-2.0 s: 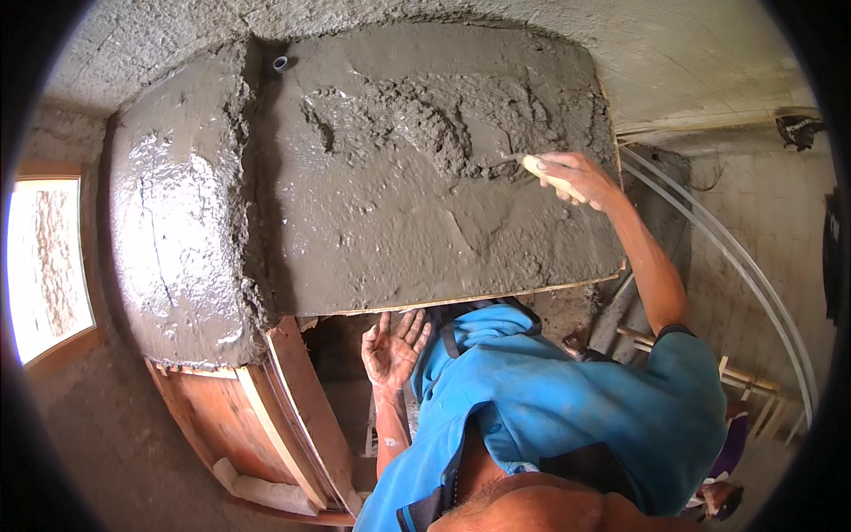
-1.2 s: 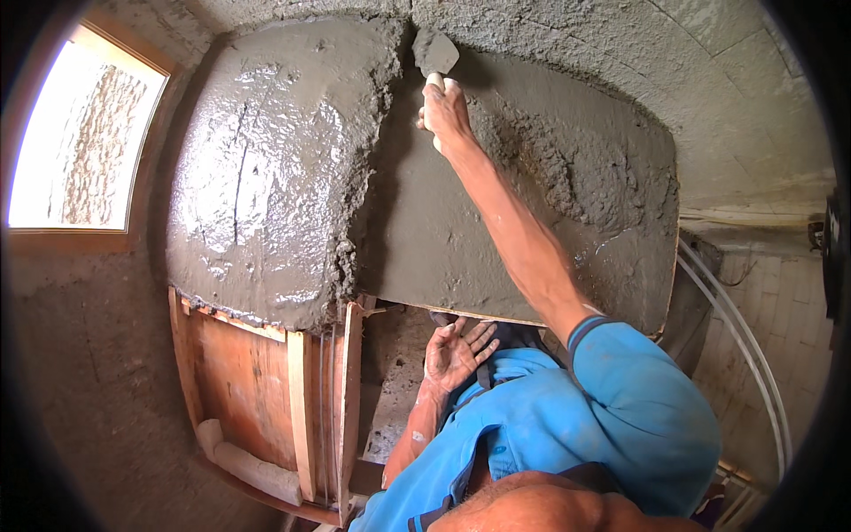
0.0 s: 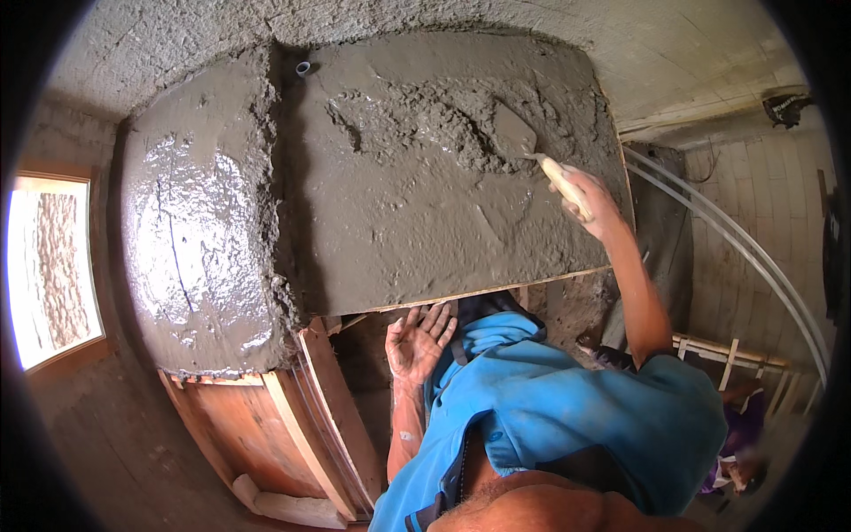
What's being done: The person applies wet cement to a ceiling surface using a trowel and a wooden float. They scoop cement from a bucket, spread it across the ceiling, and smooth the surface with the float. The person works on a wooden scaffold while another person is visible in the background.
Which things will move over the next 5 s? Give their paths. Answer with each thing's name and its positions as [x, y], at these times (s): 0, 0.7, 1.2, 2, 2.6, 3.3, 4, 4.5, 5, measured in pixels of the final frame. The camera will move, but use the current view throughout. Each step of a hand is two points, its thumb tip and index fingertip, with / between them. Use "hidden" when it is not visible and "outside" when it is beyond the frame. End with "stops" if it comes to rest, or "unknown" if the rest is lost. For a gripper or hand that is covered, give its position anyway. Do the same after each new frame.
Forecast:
pointed metal trowel with pale handle: [535, 156] [357, 46] [350, 48] [360, 47] [304, 97] [302, 101] [293, 166] [312, 163] [546, 142]
right hand: [569, 174]/[552, 166] [383, 57]/[371, 42] [374, 54]/[362, 41] [383, 55]/[381, 48] [329, 103]/[315, 116] [323, 106]/[310, 118] [317, 174]/[308, 190] [343, 176]/[333, 187] [560, 150]/[550, 159]

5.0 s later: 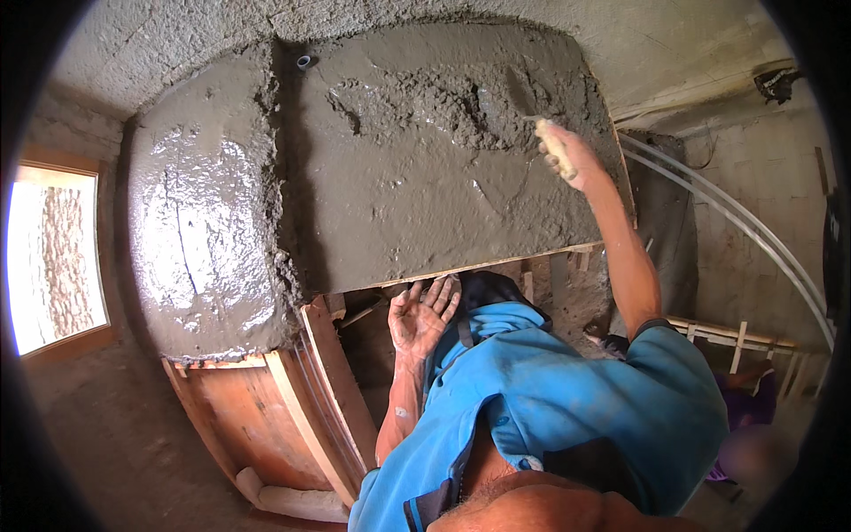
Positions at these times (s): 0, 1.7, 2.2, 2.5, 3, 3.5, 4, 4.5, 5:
pointed metal trowel with pale handle: [535, 118] [580, 140] [502, 155] [452, 169] [520, 98] [392, 108] [371, 123] [473, 72] [572, 111]
right hand: [549, 124]/[540, 134] [577, 145]/[577, 150] [518, 165]/[512, 179] [467, 186]/[465, 198] [525, 105]/[520, 116] [401, 114]/[404, 130] [387, 134]/[391, 131] [475, 84]/[478, 96] [574, 116]/[572, 132]

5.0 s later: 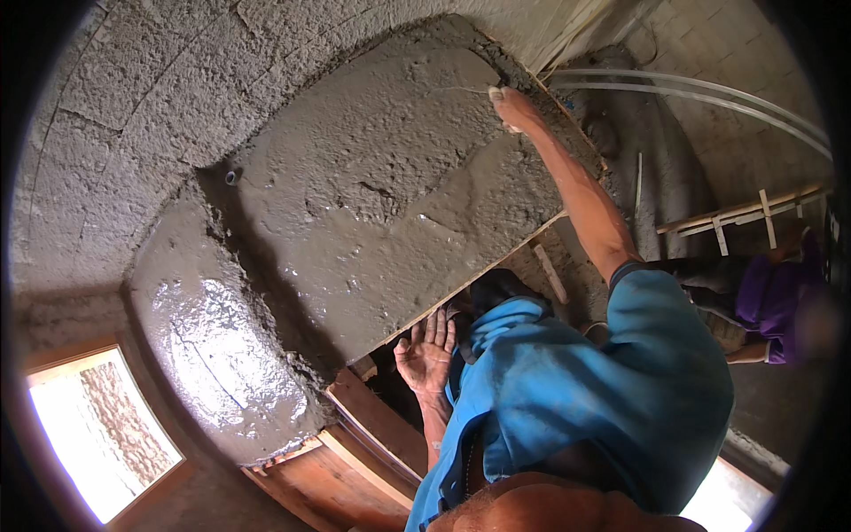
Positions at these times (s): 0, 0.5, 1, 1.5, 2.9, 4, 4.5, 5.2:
pointed metal trowel with pale handle: [488, 88] [491, 53] [529, 130] [482, 86] [420, 200] [435, 311] [536, 229] [568, 212]
left hand: [404, 341]/[419, 319] [416, 341]/[425, 314] [426, 345]/[425, 318] [432, 340]/[427, 314] [427, 338]/[428, 306] [418, 339]/[425, 307] stops
right hand: [492, 92]/[500, 107] [498, 53]/[502, 56] [550, 123]/[541, 123] [499, 90]/[491, 90] [436, 185]/[428, 177] [473, 331]/[462, 305] [548, 257]/[550, 231] [583, 243]/[579, 219]

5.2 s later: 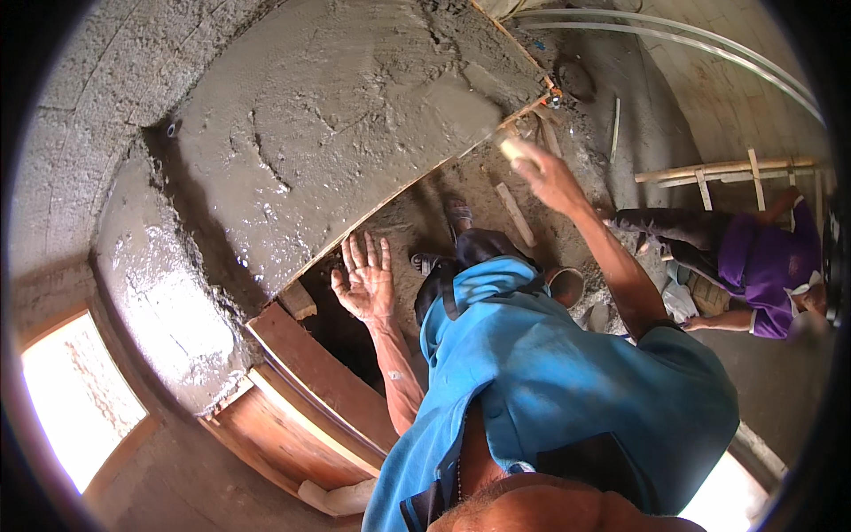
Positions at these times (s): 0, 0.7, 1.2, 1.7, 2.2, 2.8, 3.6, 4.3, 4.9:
pointed metal trowel with pale handle: [495, 130] [334, 152] [273, 152] [442, 62] [443, 36] [506, 63] [461, 138] [328, 186] [269, 240]
right hand: [513, 163]/[511, 139] [354, 171]/[354, 161] [291, 169]/[295, 159] [447, 83]/[453, 76] [449, 48]/[452, 54] [513, 74]/[514, 68] [493, 157]/[486, 140] [357, 193]/[353, 174] [287, 215]/[274, 214]

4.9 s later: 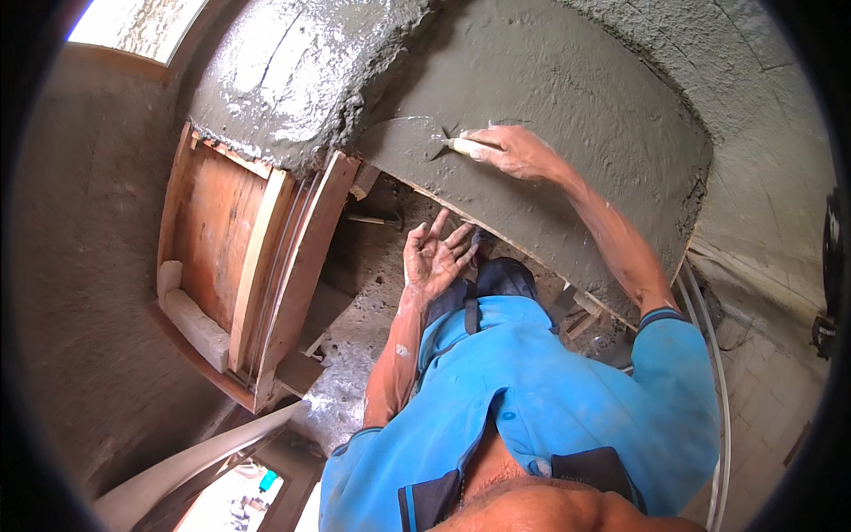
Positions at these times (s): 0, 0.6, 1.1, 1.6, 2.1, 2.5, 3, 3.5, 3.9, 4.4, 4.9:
pointed metal trowel with pale handle: [441, 141] [502, 39] [515, 26] [539, 32] [498, 33] [467, 24] [467, 56] [547, 49] [517, 63] [572, 22] [624, 79]
right hand: [477, 155]/[468, 135] [525, 49]/[517, 35] [536, 42]/[532, 30] [550, 46]/[550, 39] [454, 48]/[465, 49] [457, 33]/[460, 40] [458, 78]/[470, 73] [540, 61]/[551, 57] [554, 80]/[551, 69] [592, 36]/[590, 31] [627, 93]/[625, 92]

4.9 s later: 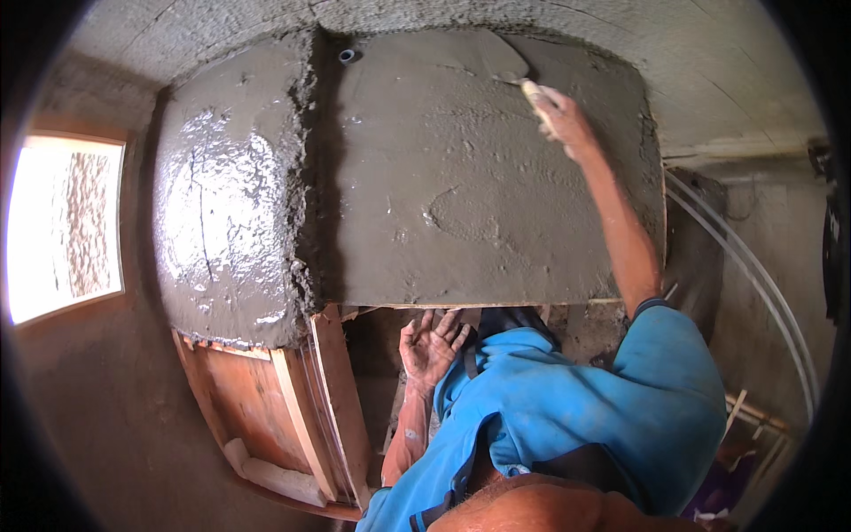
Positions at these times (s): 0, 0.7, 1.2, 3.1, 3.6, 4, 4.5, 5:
pointed metal trowel with pale handle: [519, 78] [584, 137] [610, 191] hidden hidden hidden hidden hidden
long wooden float: hidden hidden hidden [583, 311] [614, 387] [640, 445] [526, 351] [354, 247]
left hand: [412, 325]/[431, 310] [413, 319]/[438, 303] [415, 312]/[438, 298] [507, 358]/[498, 350] [615, 387]/[617, 388] [627, 428]/[629, 434] [367, 367]/[382, 344] unknown
right hand: [529, 94]/[527, 88] [579, 149]/[580, 147] [588, 228]/[612, 211] [585, 329]/[581, 326] [613, 416]/[618, 404] [593, 396]/[602, 384] [524, 359]/[512, 354] [332, 243]/[346, 249]

